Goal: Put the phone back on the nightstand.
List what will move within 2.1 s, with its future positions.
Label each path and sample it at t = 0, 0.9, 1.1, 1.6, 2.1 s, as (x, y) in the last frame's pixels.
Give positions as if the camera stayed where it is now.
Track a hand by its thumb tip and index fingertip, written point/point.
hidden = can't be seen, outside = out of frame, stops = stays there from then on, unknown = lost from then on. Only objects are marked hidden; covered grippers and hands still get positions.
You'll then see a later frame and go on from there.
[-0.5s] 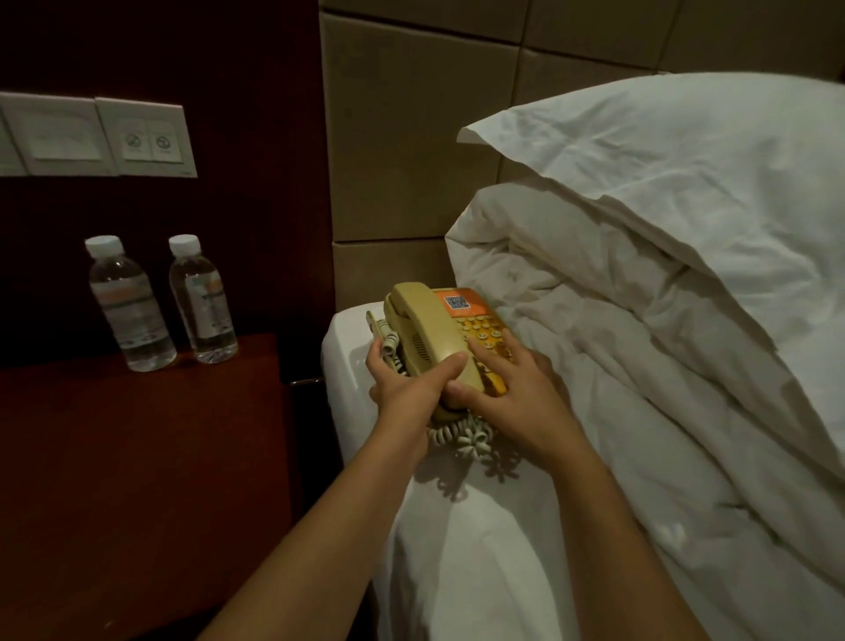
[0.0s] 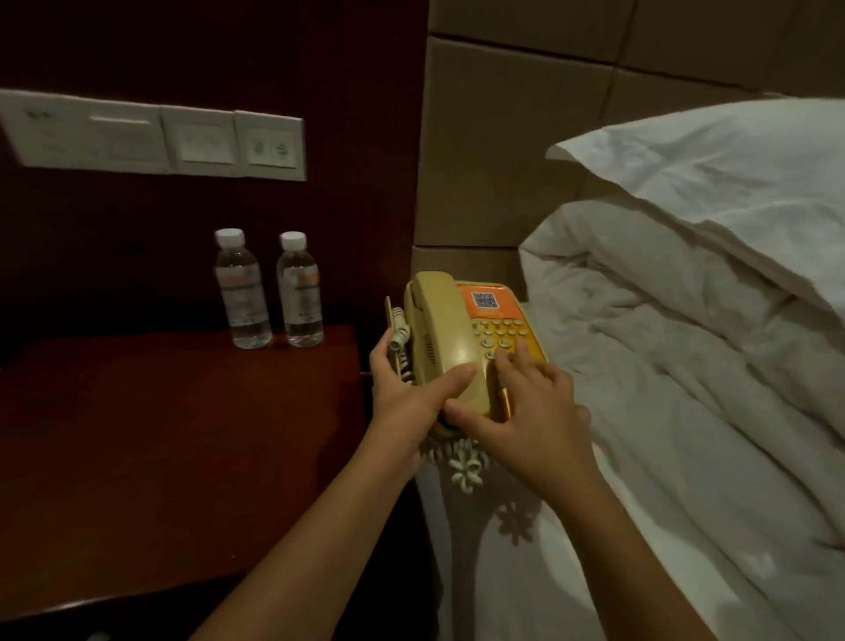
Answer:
beige and orange corded telephone: (465, 346) (9, 444) (16, 434) (26, 381) (43, 377)
left hand: (473, 367)/(398, 324) outside outside outside outside
right hand: (449, 399)/(497, 339) outside/(41, 441) (28, 514)/(97, 393) (40, 438)/(86, 365) (43, 436)/(95, 365)

